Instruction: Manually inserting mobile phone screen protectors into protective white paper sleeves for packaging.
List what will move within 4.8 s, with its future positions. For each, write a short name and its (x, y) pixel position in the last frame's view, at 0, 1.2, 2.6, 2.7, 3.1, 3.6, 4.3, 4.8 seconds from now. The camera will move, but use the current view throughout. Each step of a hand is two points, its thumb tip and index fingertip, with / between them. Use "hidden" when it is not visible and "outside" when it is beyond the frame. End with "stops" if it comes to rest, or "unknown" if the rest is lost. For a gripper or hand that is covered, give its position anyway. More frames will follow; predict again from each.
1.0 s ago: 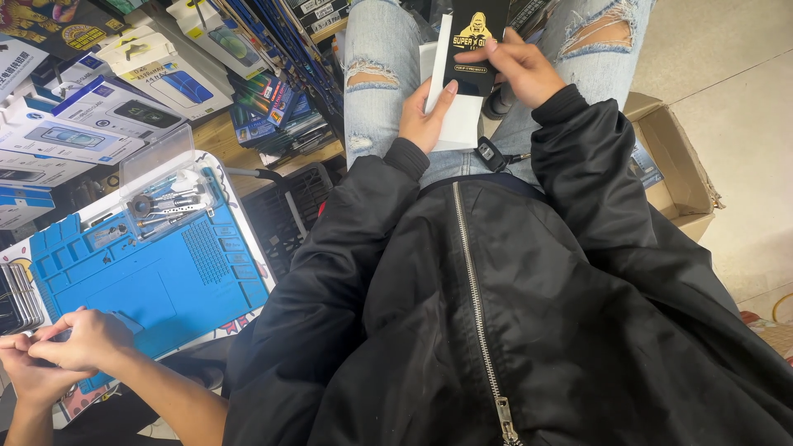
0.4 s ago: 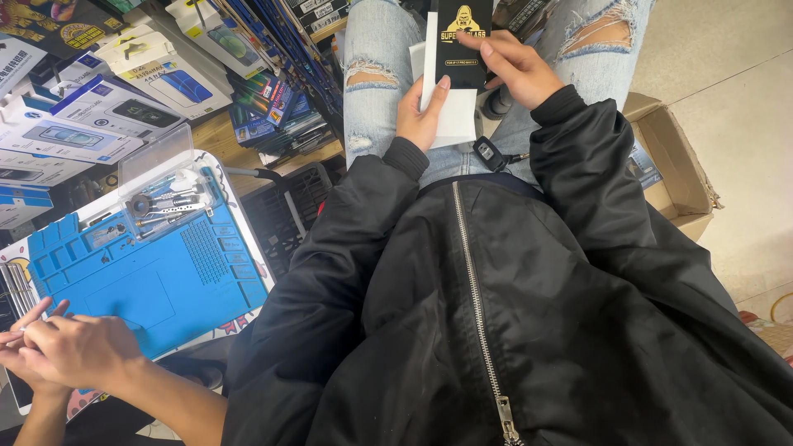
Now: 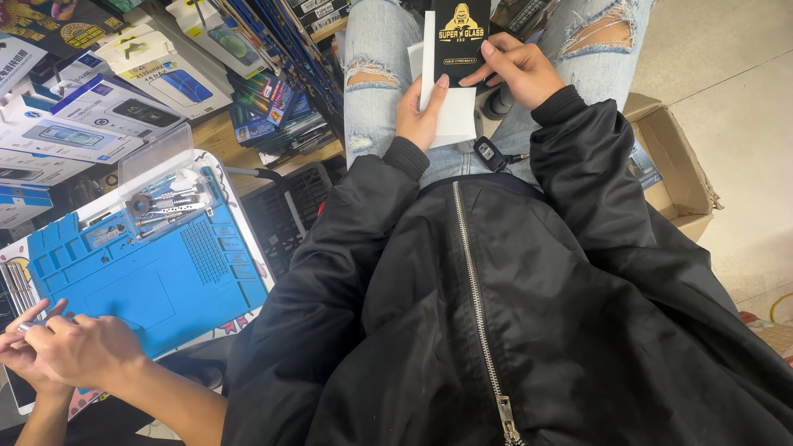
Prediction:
black screen protector with gold print: (461, 31) (494, 44) (520, 13) (520, 14) (533, 9) (529, 12) (522, 13) (505, 34)
white paper sleeve: (449, 92) (464, 101) (471, 106) stops
left hand: (445, 79)/(449, 69) (455, 79)/(468, 79) (462, 91)/(468, 97) stops
right hand: (482, 47)/(462, 76) (498, 34)/(491, 28) (539, 7)/outside (540, 6)/outside (555, 6)/outside (552, 4)/outside (540, 3)/outside (514, 21)/(507, 13)

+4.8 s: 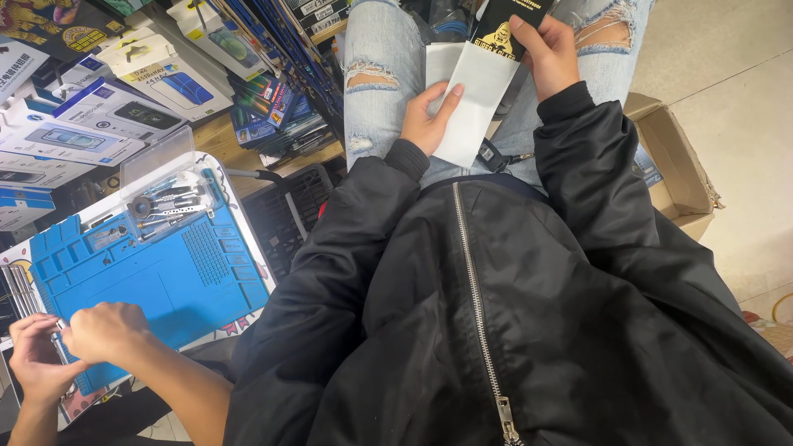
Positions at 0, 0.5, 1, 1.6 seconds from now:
black screen protector with gold print: (504, 35) (494, 48) (492, 46) hidden
right hand: (514, 22)/(507, 14) (521, 20)/outside (516, 21)/(523, 2) (476, 63)/(481, 47)

